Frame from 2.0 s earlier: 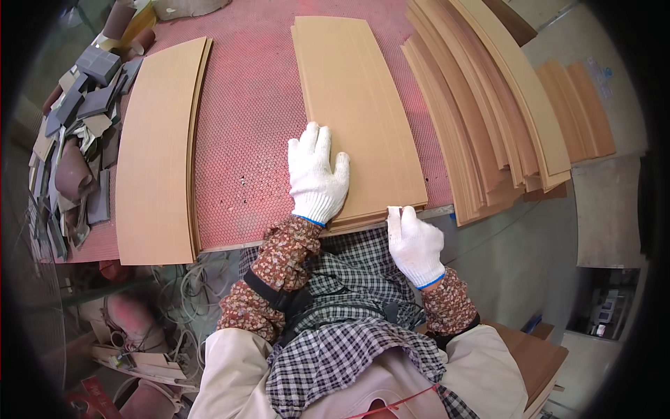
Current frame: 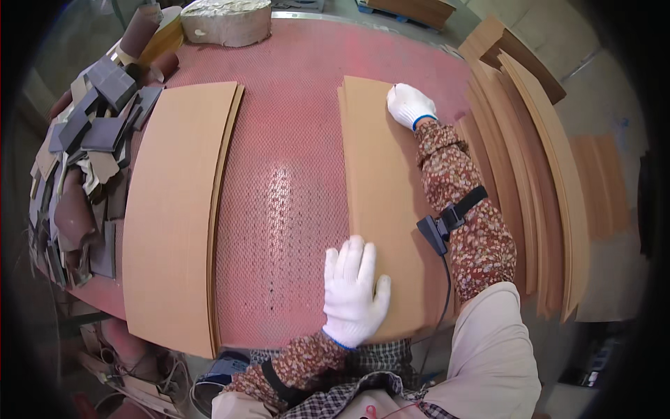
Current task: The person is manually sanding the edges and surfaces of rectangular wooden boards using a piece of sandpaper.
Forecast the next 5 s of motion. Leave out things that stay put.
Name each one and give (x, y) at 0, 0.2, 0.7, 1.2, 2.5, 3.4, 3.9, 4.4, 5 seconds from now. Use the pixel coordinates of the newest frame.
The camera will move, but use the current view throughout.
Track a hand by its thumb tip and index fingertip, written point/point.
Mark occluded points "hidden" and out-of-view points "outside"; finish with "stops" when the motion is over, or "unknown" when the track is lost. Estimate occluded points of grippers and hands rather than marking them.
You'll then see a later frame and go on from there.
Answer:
small folded sandpaper piece: (394, 87) (398, 122) (389, 252) (375, 287) (363, 61) (373, 153) (378, 286) (361, 287) (358, 167)
left hand: (380, 282)/(369, 249) (372, 244)/(359, 210) (345, 222)/(333, 193) (335, 225)/(331, 198) (343, 259)/(342, 224) (345, 240)/(340, 209) (338, 227)/(334, 200) (337, 226)/(333, 200) (341, 238)/(337, 207)
right hand: (391, 92)/(395, 96) (395, 125)/(400, 131) (383, 256)/(395, 261) (370, 290)/(381, 301) (357, 68)/(362, 72) (371, 157)/(379, 165) (372, 288)/(383, 298) (356, 291)/(366, 298) (353, 172)/(365, 178)

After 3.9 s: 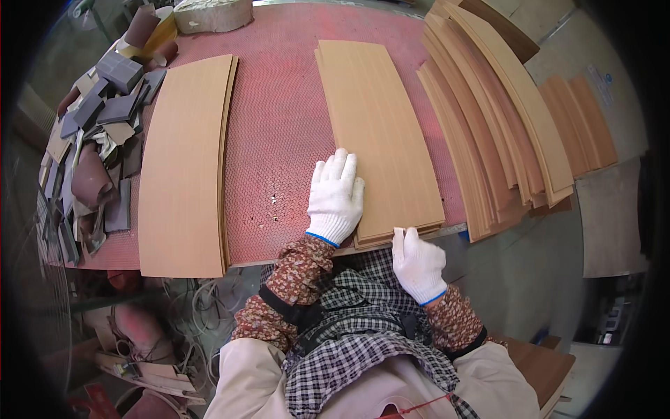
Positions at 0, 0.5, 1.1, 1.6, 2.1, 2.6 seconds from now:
small folded sandpaper piece: (400, 231) (385, 233) (365, 126) (346, 45) (339, 33) (358, 82)
left hand: (356, 180)/(349, 155) (356, 178)/(349, 154) (361, 188)/(354, 160) (369, 209)/(361, 174) (372, 212)/(364, 178) (367, 201)/(360, 171)
right hand: (395, 233)/(406, 243) (381, 238)/(391, 244) (363, 130)/(373, 136) (343, 51)/(349, 56) (340, 38)/(344, 41) (356, 87)/(364, 91)

